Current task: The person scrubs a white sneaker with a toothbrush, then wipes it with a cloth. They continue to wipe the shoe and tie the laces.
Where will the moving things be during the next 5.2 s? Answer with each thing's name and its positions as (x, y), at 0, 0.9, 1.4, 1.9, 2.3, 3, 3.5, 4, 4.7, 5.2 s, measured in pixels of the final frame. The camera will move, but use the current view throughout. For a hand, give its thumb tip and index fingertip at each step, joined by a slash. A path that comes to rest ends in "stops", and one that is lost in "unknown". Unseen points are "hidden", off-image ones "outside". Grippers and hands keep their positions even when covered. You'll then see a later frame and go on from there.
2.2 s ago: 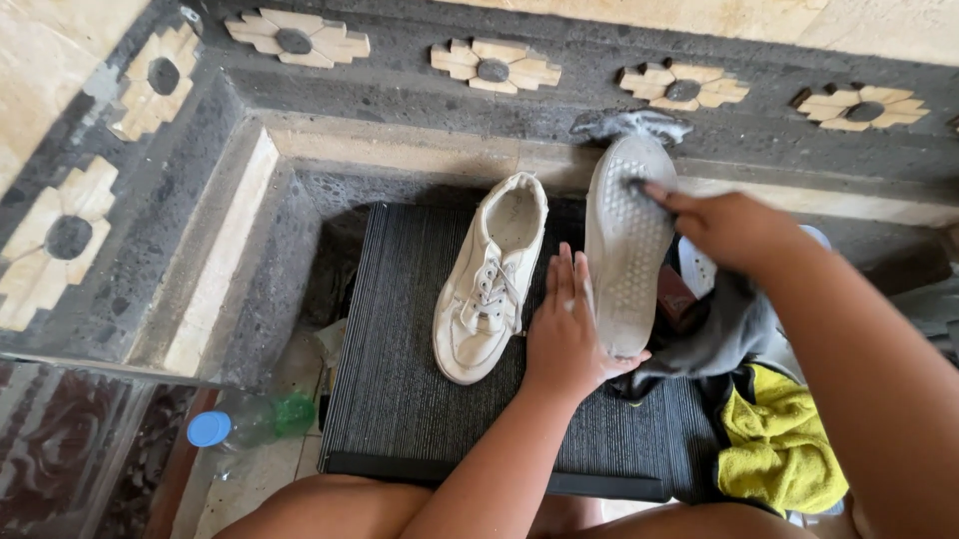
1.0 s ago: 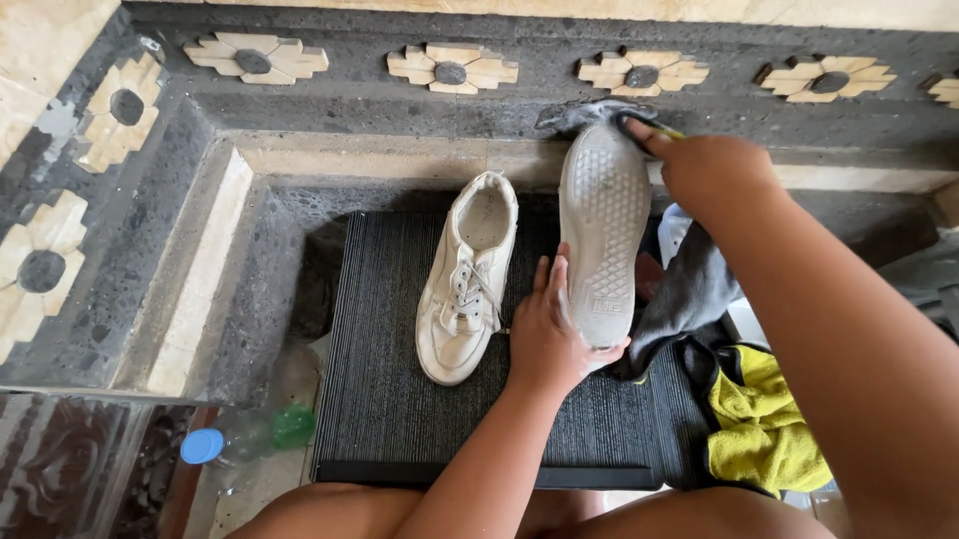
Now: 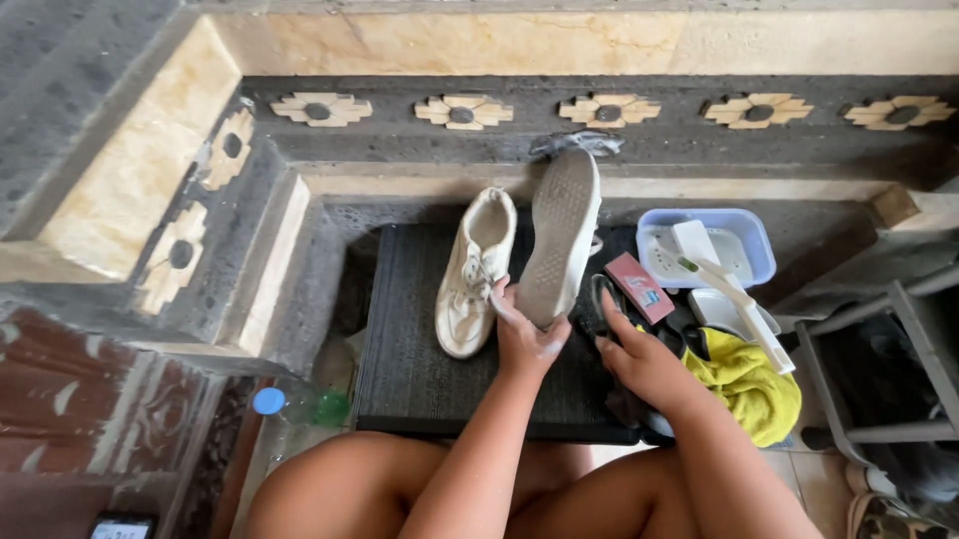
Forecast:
white sneaker: (559, 240) (578, 241) (570, 236) (576, 241) (565, 240) (581, 245) (615, 251) (589, 221) (586, 242) (569, 239)
gray and yellow cloth: (629, 359) (618, 334) (625, 266) (620, 344) (624, 342) (645, 267) (632, 364) (631, 331) (644, 351) (659, 332)
left hand: (563, 318)/(506, 275) (586, 319)/(570, 265) (577, 311)/(568, 263) (586, 332)/(533, 276) (570, 318)/(525, 270) (568, 308)/(538, 265) (581, 314)/(543, 253) (530, 279)/(521, 241) (531, 283)/(520, 275) (513, 300)/(518, 296)
right hand: (601, 349)/(601, 299) (579, 252)/(577, 210) (584, 163)/(559, 137) (579, 354)/(556, 309) (581, 269)/(548, 240) (622, 171)/(600, 150) (597, 290)/(570, 275) (586, 318)/(565, 279) (640, 290)/(658, 238) (595, 324)/(559, 291)

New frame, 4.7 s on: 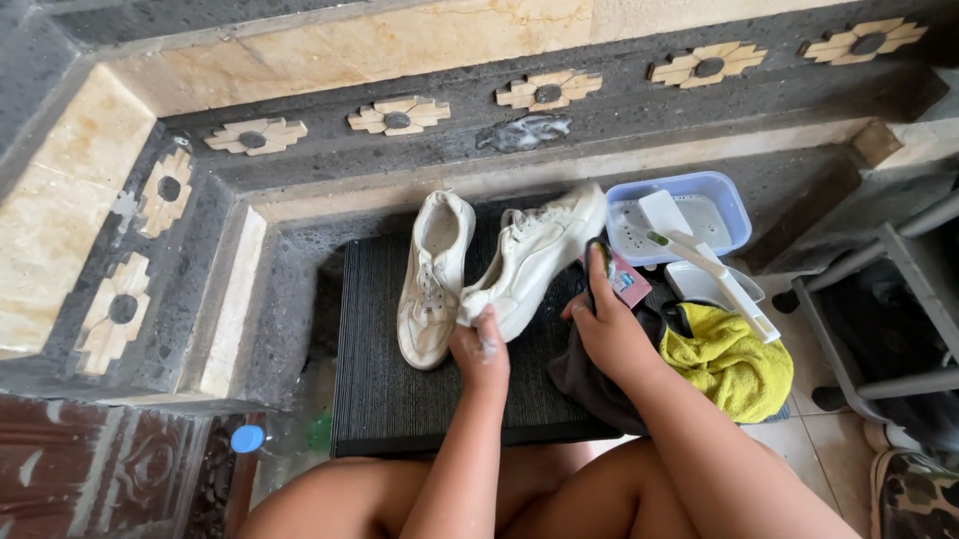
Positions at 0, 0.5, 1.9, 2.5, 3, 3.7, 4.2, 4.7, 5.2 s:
white sneaker: (535, 258) (521, 255) (530, 264) (517, 268) (528, 272) (533, 265) (508, 274) (486, 313) (505, 324)
gray and yellow cloth: (596, 371) (611, 349) (592, 392) (583, 383) (583, 373) (604, 368) (586, 365) (592, 363) (583, 372)
left hand: (484, 309)/(474, 299) (471, 326)/(480, 318) (496, 335)/(512, 344) (494, 332)/(484, 323) (492, 326)/(482, 320) (509, 311)/(476, 296) (476, 330)/(446, 311) (411, 374)/(404, 296) (423, 379)/(428, 335)
right hand: (584, 309)/(598, 250) (547, 347)/(505, 318) (552, 368)/(507, 342) (552, 313)/(534, 274) (565, 314)/(552, 252) (540, 350)/(517, 310) (573, 310)/(558, 251) (588, 300)/(587, 257) (576, 310)/(576, 253)

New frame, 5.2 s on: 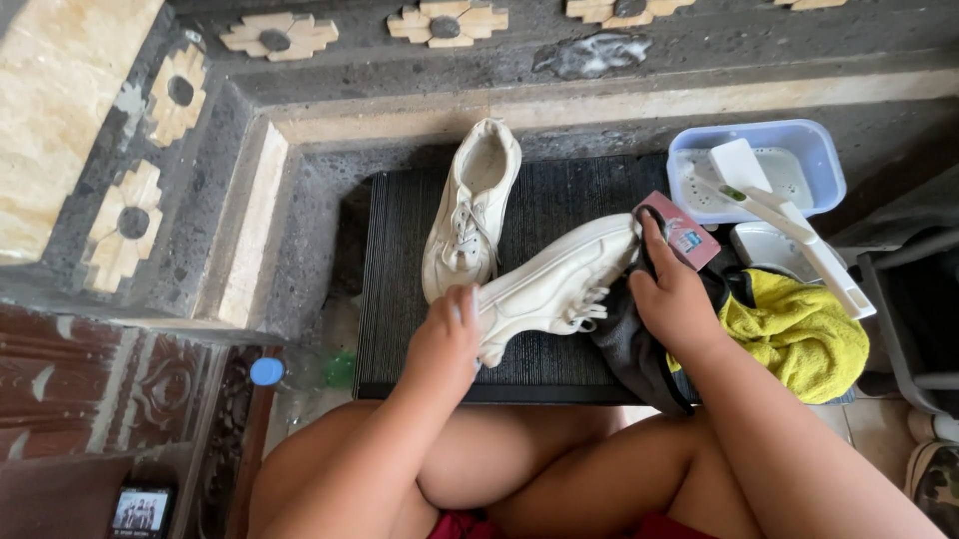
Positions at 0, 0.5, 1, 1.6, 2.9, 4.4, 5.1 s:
white sneaker: (554, 281) (563, 269) (566, 260) (562, 265) (567, 241) (567, 262) (576, 287)
gray and yellow cloth: (641, 341) (597, 342) (601, 313) (580, 334) (657, 336) (669, 319) (644, 346)
left hand: (460, 332)/(471, 287) (504, 361)/(491, 273) (541, 354)/(493, 268) (534, 347)/(499, 273) (574, 288)/(567, 228) (562, 241)/(538, 259) (562, 255)/(562, 242)
right hand: (643, 273)/(647, 209) (621, 284)/(602, 225) (559, 359)/(537, 330) (607, 305)/(589, 245) (632, 287)/(618, 235) (595, 300)/(591, 291) (606, 261)/(613, 251)

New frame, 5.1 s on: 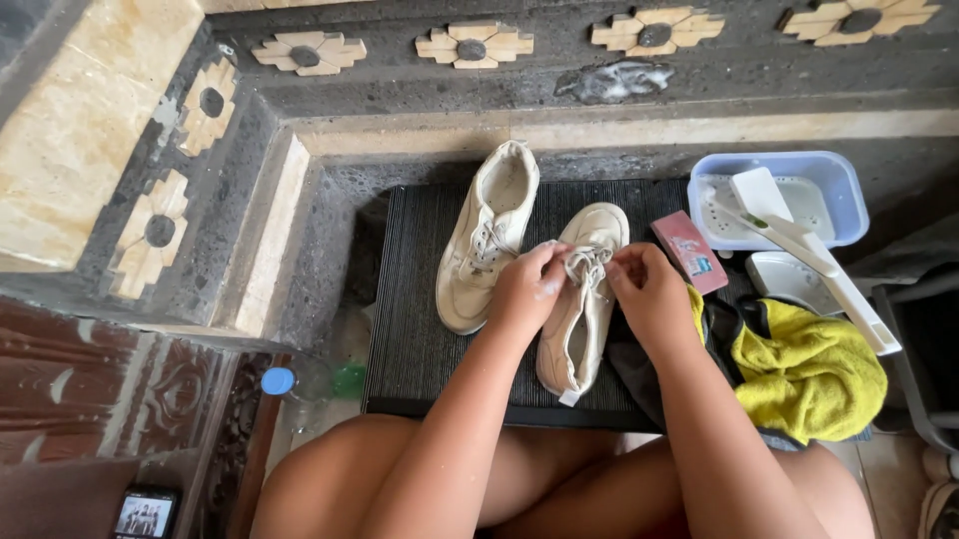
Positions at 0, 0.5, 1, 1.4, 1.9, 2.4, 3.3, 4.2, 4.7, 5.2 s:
white sneaker: (581, 296) (591, 317) (586, 313) (586, 316) (590, 311) (582, 318) stops
left hand: (569, 263)/(570, 251) (594, 293)/(587, 280) (566, 272)/(575, 285) (582, 280)/(572, 298) (601, 279)/(577, 284) (539, 258)/(543, 262) (552, 256)/(547, 264) (574, 285)/(564, 288) (562, 264)/(563, 265) (568, 282)/(564, 268)
right hand: (613, 271)/(620, 262) (624, 281)/(616, 283) (642, 277)/(641, 290) (610, 264)/(607, 275) (614, 276)/(611, 268) (622, 274)/(606, 290) (613, 280)/(602, 285) (603, 282)/(600, 282) (595, 279)/(597, 271) (594, 291)/(594, 280)

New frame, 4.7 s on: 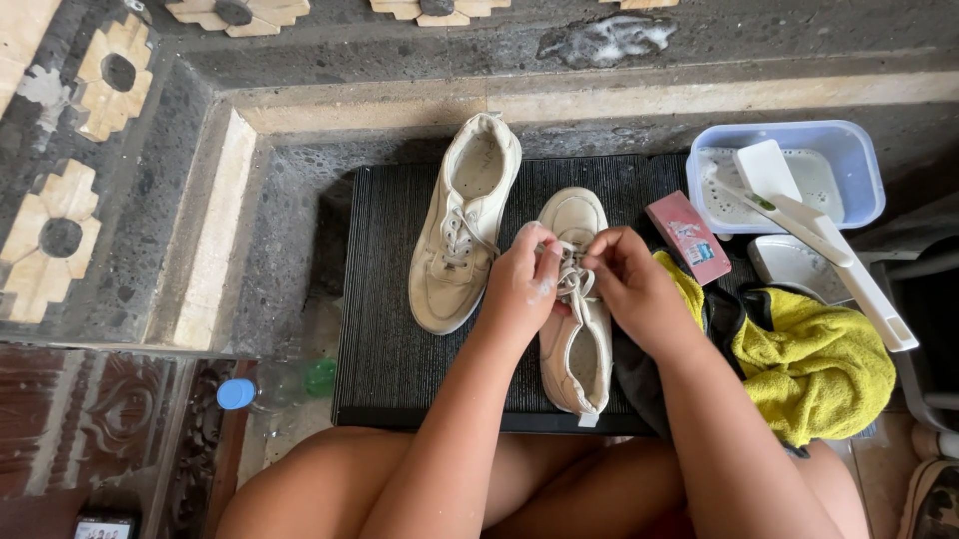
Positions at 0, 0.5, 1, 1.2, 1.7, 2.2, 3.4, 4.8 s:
white sneaker: (575, 302) (576, 300) (567, 299) (571, 292) (582, 300) (574, 299) (591, 287) (589, 288)
left hand: (553, 246)/(554, 248) (560, 266)/(555, 252) (529, 247)/(527, 250) (518, 243)/(516, 243) (543, 254)/(546, 260) (507, 243)/(509, 244) (584, 266)/(587, 260) (588, 254)/(584, 263)
right hand: (588, 262)/(591, 252) (589, 276)/(588, 264) (633, 281)/(635, 280) (659, 262)/(659, 263) (607, 266)/(622, 254) (656, 238)/(640, 254) (618, 270)/(614, 259) (604, 259)/(608, 255)

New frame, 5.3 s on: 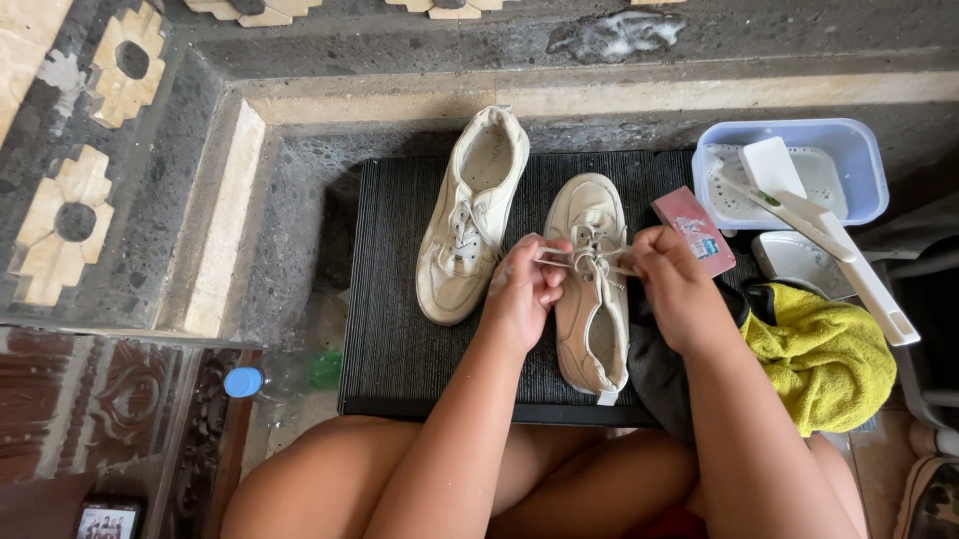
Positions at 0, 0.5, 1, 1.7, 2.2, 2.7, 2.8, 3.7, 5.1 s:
white sneaker: (589, 284) (587, 286) (590, 291) (585, 287) (586, 284) (579, 291) (578, 291) (572, 287) (570, 303)
left hand: (539, 240)/(544, 255) (543, 248)/(534, 256) (580, 269)/(583, 275) (551, 248)/(546, 258) (529, 240)/(525, 251) (500, 231)/(491, 243) (496, 231)/(486, 242) (509, 217)/(518, 227) (555, 248)/(536, 216)
right hand: (640, 247)/(632, 254) (674, 234)/(664, 250) (608, 255)/(610, 253) (652, 237)/(646, 242) (612, 260)/(617, 246) (639, 257)/(637, 261) (643, 255)/(640, 257) (635, 248)/(630, 249) (583, 288)/(589, 291)

